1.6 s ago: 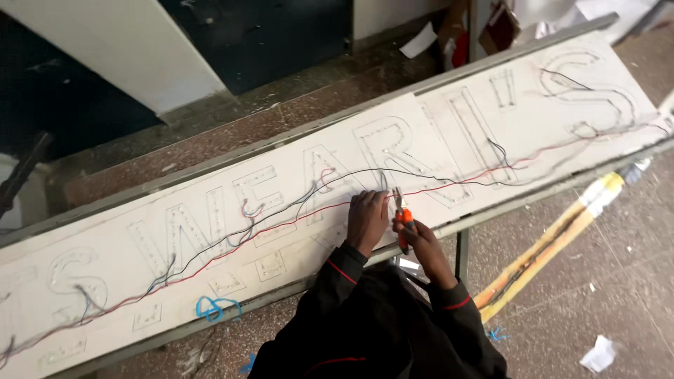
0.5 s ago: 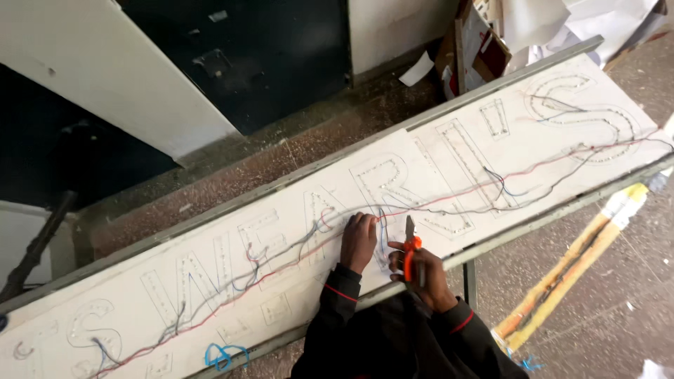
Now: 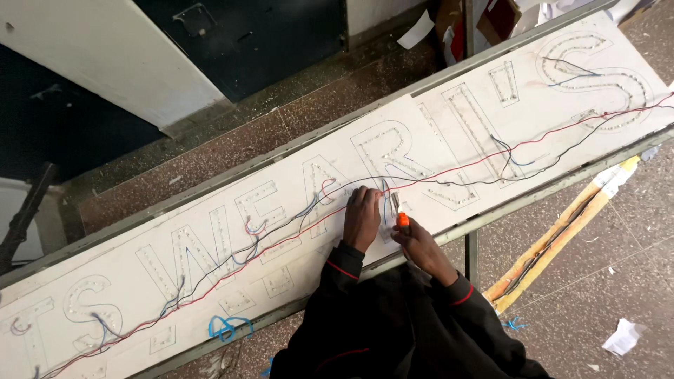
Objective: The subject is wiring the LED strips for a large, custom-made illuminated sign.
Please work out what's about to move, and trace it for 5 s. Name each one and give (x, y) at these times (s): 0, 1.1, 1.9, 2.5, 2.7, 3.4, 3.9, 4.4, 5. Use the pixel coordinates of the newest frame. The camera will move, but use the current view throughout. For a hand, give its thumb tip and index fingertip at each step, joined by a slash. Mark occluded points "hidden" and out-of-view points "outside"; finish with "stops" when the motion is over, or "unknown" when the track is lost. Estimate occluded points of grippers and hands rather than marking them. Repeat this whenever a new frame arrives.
orange-handled pliers: (401, 219) (377, 208) (379, 197) (383, 192) (386, 196) (396, 216) (376, 197) stops
long red wire: (364, 198) (342, 210) (350, 211) (349, 212) (349, 210) (338, 226) stops
long black wire: (359, 180) (359, 180) (359, 180) (359, 180) (359, 180) (356, 185) (354, 193) (351, 188) (347, 189)
left hand: (378, 196)/(380, 197) (361, 204)/(361, 191) (331, 196)/(341, 178) (340, 199)/(345, 193) (333, 198)/(340, 191) (346, 187)/(348, 179) (360, 192)/(355, 188) (357, 203)/(370, 219) (326, 188)/(346, 175)
right hand: (391, 234)/(393, 229) (371, 225)/(379, 221) (380, 207)/(386, 199) (380, 202)/(391, 201) (382, 202)/(392, 203) (397, 234)/(404, 240) (373, 209)/(380, 218) (370, 199)/(386, 206) (372, 203)/(385, 203)

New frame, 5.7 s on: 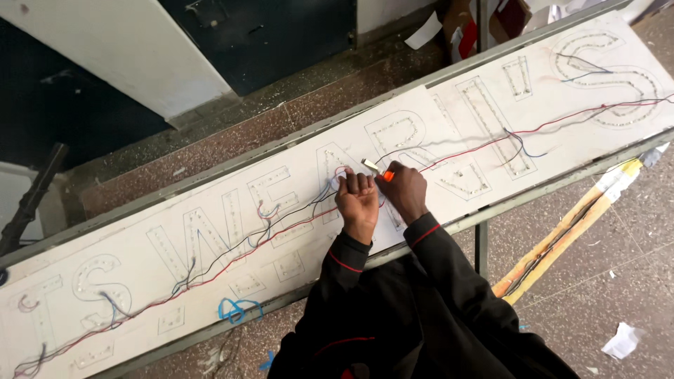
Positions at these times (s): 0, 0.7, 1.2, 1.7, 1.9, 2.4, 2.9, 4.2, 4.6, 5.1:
orange-handled pliers: (386, 175) (440, 203) (462, 182) (456, 186) stops
long red wire: (355, 205) (355, 205) (372, 183) (386, 161) (378, 167) (372, 179) (375, 165) (380, 164) (384, 157) (383, 160)
left hand: (340, 177)/(348, 167) (347, 170)/(362, 175) (378, 208)/(378, 204) (375, 192)/(385, 179) (376, 188)/(386, 178) (378, 191)/(383, 187) (377, 193)/(381, 190) (384, 196)/(385, 193) (385, 194)/(385, 191) (389, 191)/(386, 190)
right hand: (378, 177)/(390, 178) (429, 210)/(441, 208) (418, 186)/(416, 184) (404, 204)/(403, 195) (397, 201)/(384, 189) (393, 205)/(391, 196) (388, 197)/(387, 194) (392, 192)/(393, 191) (394, 190)/(395, 188) (391, 186)/(394, 186)

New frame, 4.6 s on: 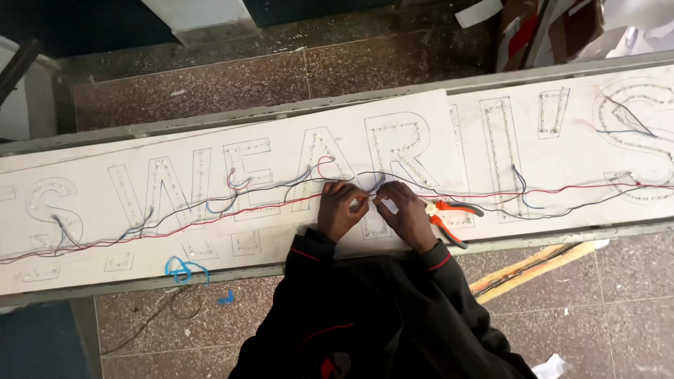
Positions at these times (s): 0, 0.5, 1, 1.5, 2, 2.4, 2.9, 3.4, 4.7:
right hand: (374, 201)/(377, 199) (374, 195)/(377, 195) (376, 193)/(375, 194) (377, 190)/(379, 189) (373, 193)/(378, 195) (370, 193)/(377, 197) (367, 186)/(371, 187) (371, 201)/(372, 200) (372, 189)/(374, 188)

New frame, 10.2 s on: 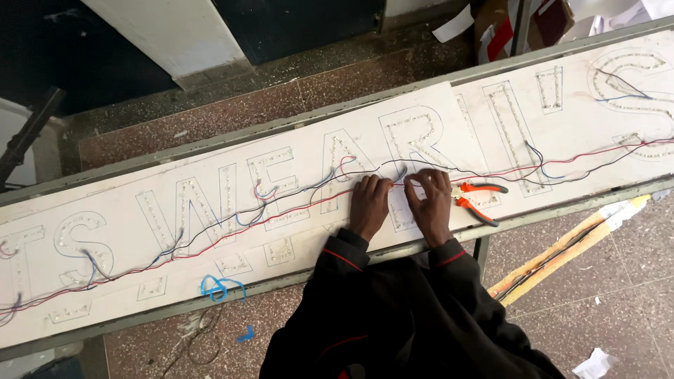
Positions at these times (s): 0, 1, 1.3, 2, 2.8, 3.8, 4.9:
right hand: (407, 180)/(407, 178) (396, 189)/(395, 190) (396, 183)/(400, 184) (398, 178)/(401, 180) (391, 191)/(396, 192) (403, 177)/(402, 177) (395, 185)/(397, 183)

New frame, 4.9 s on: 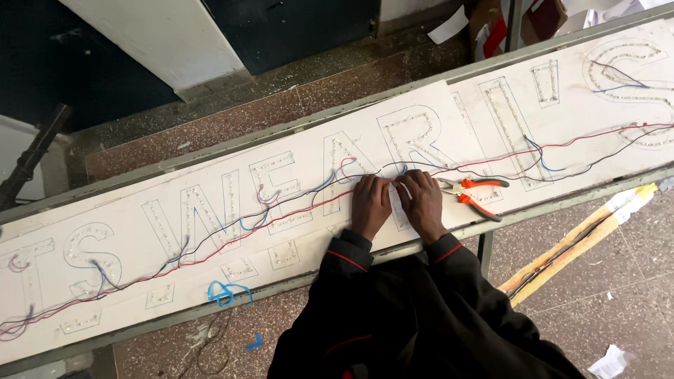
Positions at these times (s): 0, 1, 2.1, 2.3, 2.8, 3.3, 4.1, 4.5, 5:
left hand: (388, 184)/(389, 182) (392, 184)/(393, 182) (389, 186)/(390, 186) (389, 186)/(389, 187) (389, 187)/(389, 188) (387, 185)/(386, 183) (385, 183)/(387, 185) (382, 184)/(386, 183) (354, 195)/(364, 187)
right hand: (395, 184)/(397, 182) (407, 171)/(406, 168) (391, 184)/(396, 187) (391, 183)/(397, 183) (396, 176)/(398, 173) (394, 183)/(393, 183) (395, 183)/(397, 189) (386, 191)/(392, 184) (399, 180)/(396, 179)

